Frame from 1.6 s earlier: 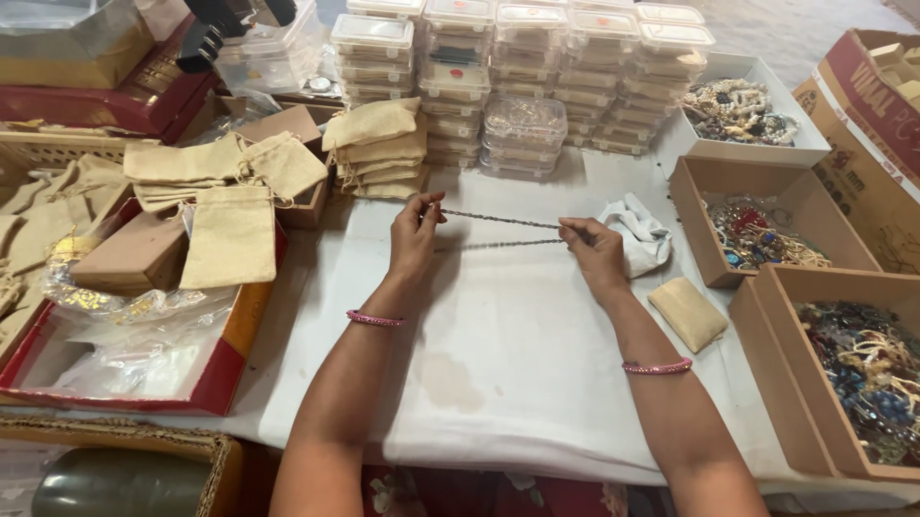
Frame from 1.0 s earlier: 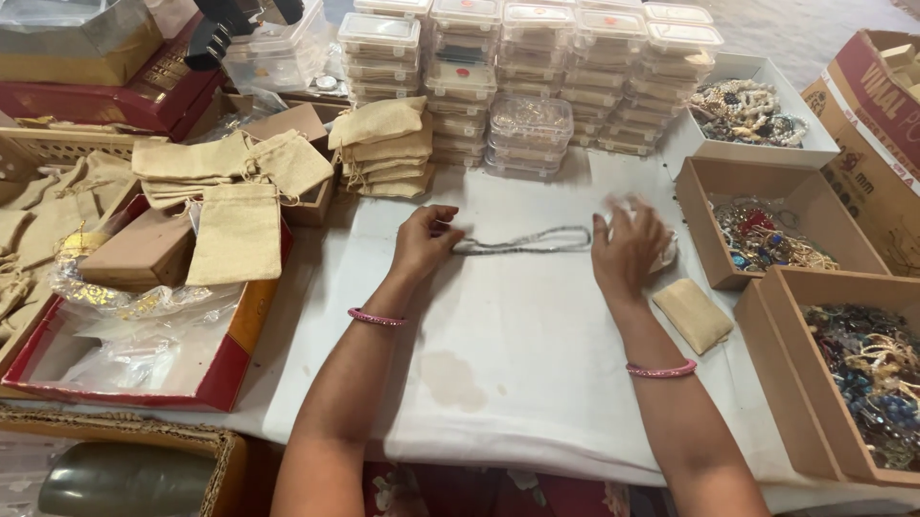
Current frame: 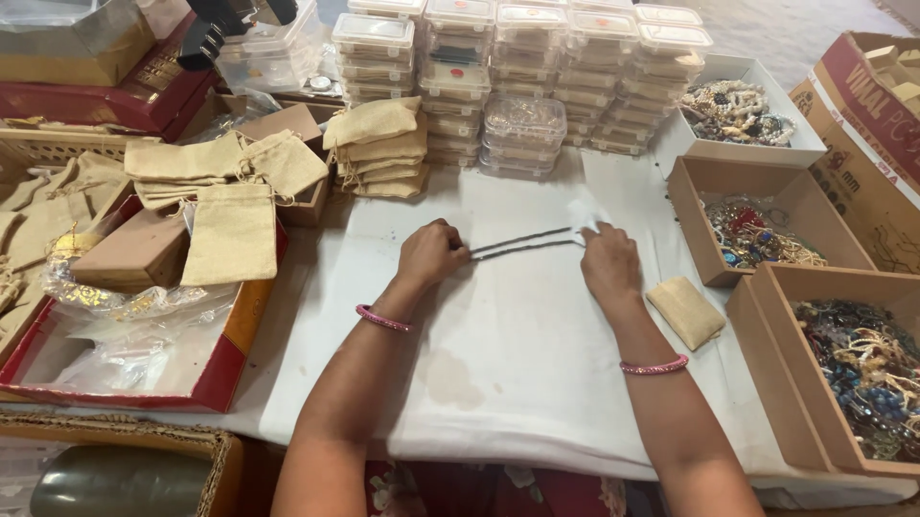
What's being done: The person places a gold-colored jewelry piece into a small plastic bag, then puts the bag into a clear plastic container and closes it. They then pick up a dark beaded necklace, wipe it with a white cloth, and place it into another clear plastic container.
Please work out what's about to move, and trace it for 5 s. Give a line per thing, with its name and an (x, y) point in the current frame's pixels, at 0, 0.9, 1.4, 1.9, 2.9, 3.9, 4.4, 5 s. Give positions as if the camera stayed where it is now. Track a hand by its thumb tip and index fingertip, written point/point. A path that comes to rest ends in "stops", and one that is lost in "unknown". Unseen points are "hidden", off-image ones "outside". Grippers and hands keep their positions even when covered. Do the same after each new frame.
dark beaded necklace: (522, 243) (534, 246) (543, 247) (585, 237) (546, 244) (535, 247) (535, 246) (527, 236)
white cloth: (585, 218) (573, 204) (598, 213) (505, 233) (658, 233) stops
left hand: (464, 250)/(457, 249) (493, 262)/(488, 258) (495, 266)/(490, 261) (493, 249)/(484, 228) (532, 232)/(529, 246) (528, 217)/(546, 228) (533, 236)/(530, 245) (518, 242)/(521, 218)
right hand: (592, 247)/(578, 234) (580, 234)/(568, 221) (610, 244)/(594, 224) (545, 256)/(519, 243) (553, 230)/(556, 225) (557, 227)/(560, 235) (545, 235)/(546, 227) (524, 262)/(529, 251)

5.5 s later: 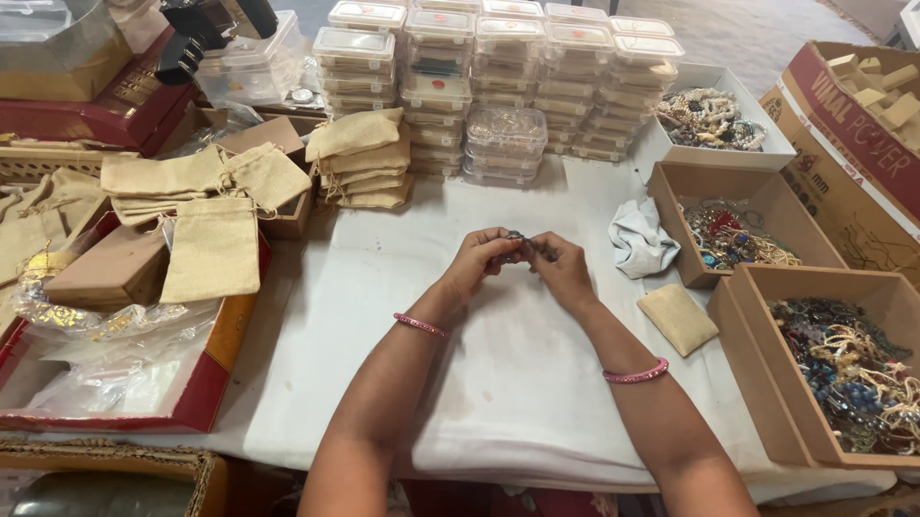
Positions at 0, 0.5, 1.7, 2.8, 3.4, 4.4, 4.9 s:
dark beaded necklace: (516, 247) (527, 249) (511, 257) (510, 265) (543, 254) (536, 259) (513, 254)
white cloth: (641, 238) (641, 238) (641, 238) (641, 238) (641, 238) (586, 233) (548, 233)
left hand: (513, 241)/(516, 246) (520, 250)/(520, 257) (508, 269)/(512, 263) (505, 266)/(501, 261) (484, 252)/(477, 236) (496, 261)/(476, 257) (496, 257)/(475, 257)
right hand: (525, 250)/(526, 248) (538, 241)/(542, 236) (519, 267)/(519, 245) (520, 263)/(523, 253) (593, 245)/(598, 234) (593, 261)/(581, 255) (556, 268)/(535, 246)

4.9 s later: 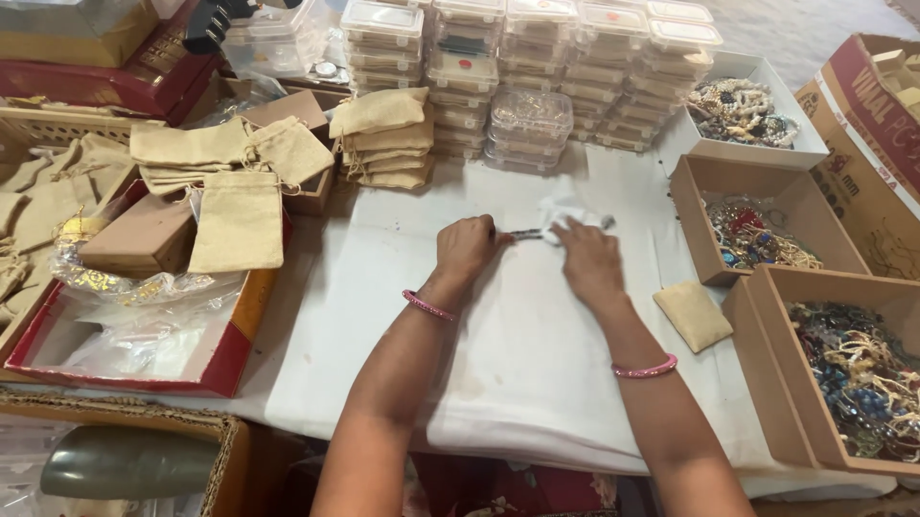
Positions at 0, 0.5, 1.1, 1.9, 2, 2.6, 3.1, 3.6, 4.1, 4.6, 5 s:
dark beaded necklace: (529, 234) (557, 230) (536, 244) (573, 243) (575, 246) (567, 246) (544, 247) (559, 247) (554, 241) (608, 245) (559, 237)
white cloth: (566, 214) (598, 215) (552, 213) (624, 211) (642, 213) (635, 216) (563, 225) (597, 199) (580, 219) (540, 221) (625, 215)
left hand: (511, 236)/(490, 235) (545, 267)/(546, 234) (515, 242)/(503, 237) (524, 254)/(532, 249) (521, 251)/(527, 247) (515, 253)/(506, 238) (516, 257)/(512, 249) (509, 246)/(521, 229) (514, 246)/(512, 245) (519, 258)/(518, 254) (504, 239)/(494, 240)
right hand: (572, 250)/(552, 227) (598, 245)/(584, 230) (578, 250)/(554, 234) (621, 243)/(607, 231) (628, 236)/(620, 225) (622, 239)/(614, 228) (558, 247)/(551, 235) (601, 229)/(591, 209) (590, 246)/(569, 233) (539, 253)/(538, 231) (615, 240)/(615, 227)

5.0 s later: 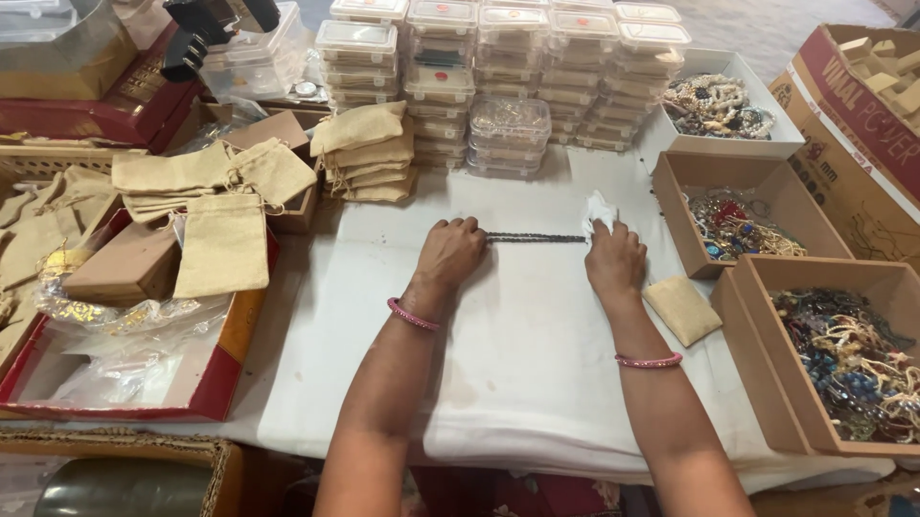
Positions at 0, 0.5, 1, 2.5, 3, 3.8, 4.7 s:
dark beaded necklace: (539, 238) (508, 238) (525, 239) (520, 245) (517, 241) (517, 253) (499, 230)
white cloth: (599, 213) (535, 221) (640, 239) stops
left hand: (485, 244)/(476, 246) (481, 243)/(477, 242) (487, 243)/(474, 243) (509, 225)/(514, 231) (512, 216)/(518, 229) (519, 232)/(515, 248) (503, 238)/(502, 223)
right hand: (594, 238)/(594, 224) (555, 250)/(533, 232) (558, 234)/(572, 203) (532, 230)/(531, 234) (536, 227)/(531, 221) (532, 231)/(526, 236) (513, 250)/(514, 234)

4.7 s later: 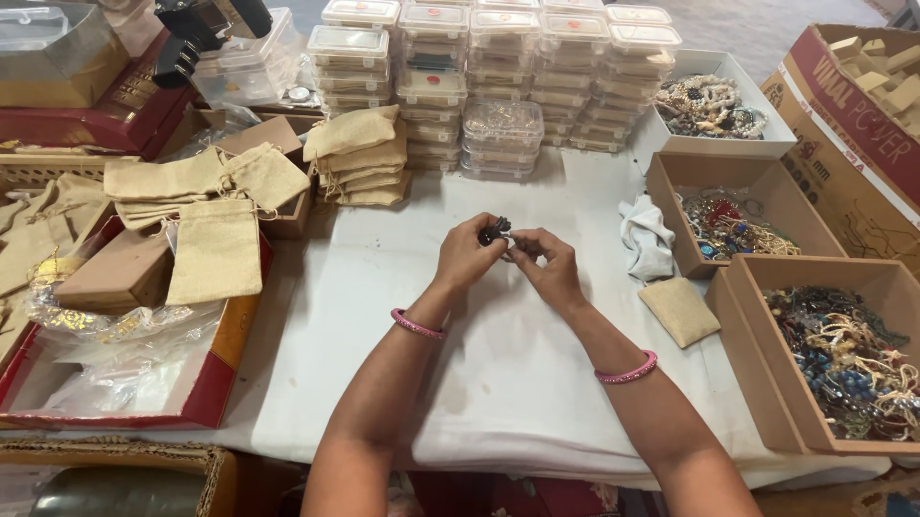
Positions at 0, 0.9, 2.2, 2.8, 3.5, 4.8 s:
dark beaded necklace: (497, 233) (512, 245) (496, 264) (503, 264) (503, 268) (521, 261)
small clear plastic bag: hidden hidden hidden (119, 344) (72, 342) (481, 260)
left hand: (501, 241)/(501, 226) (510, 235)/(513, 241) (406, 294)/(393, 270) (109, 369)/(91, 356) (45, 326)/(30, 327) (481, 263)/(467, 257)
right hand: (512, 253)/(513, 237) (522, 242)/(519, 233) (505, 256)/(497, 246) (510, 258)/(504, 244) (511, 260)/(504, 248) (530, 256)/(523, 244)

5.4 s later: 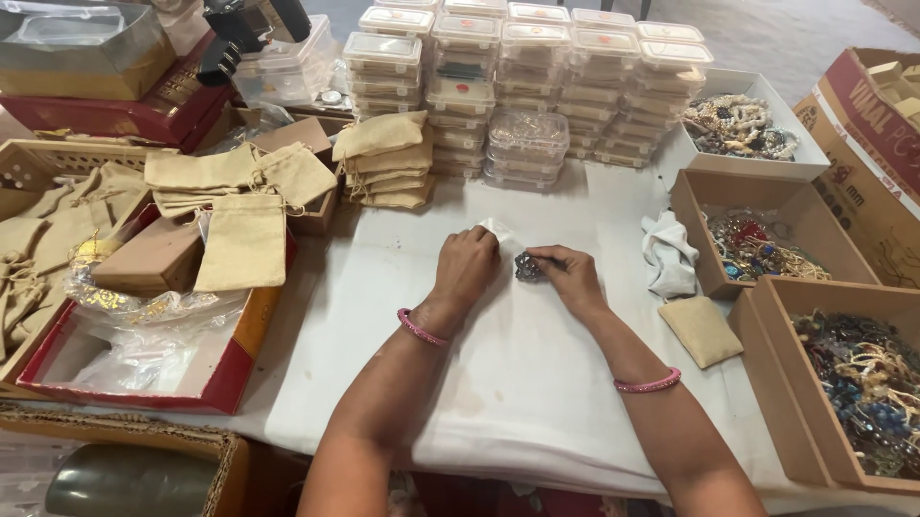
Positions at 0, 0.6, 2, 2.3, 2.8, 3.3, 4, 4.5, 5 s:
dark beaded necklace: (528, 267) (526, 264) (513, 267) (520, 261) (514, 262) (515, 264) (519, 267) (501, 258) (516, 270)
small clear plastic bag: (494, 233) (514, 249) (514, 260) (504, 255) (513, 261) (515, 264) (519, 269) (502, 261) (515, 270)
left hand: (494, 251)/(492, 249) (514, 246)/(507, 247) (514, 281)/(516, 250) (527, 275)/(507, 249) (534, 282)/(519, 259) (508, 268)/(506, 251) (520, 271)/(508, 254) (510, 273)/(501, 250) (516, 271)/(509, 253)
right hand: (536, 262)/(528, 251) (538, 268)/(522, 253) (532, 282)/(509, 268) (535, 265)/(519, 251) (531, 262)/(520, 246) (527, 263)/(517, 245) (519, 272)/(518, 256) (507, 286)/(500, 264) (521, 264)/(519, 255)

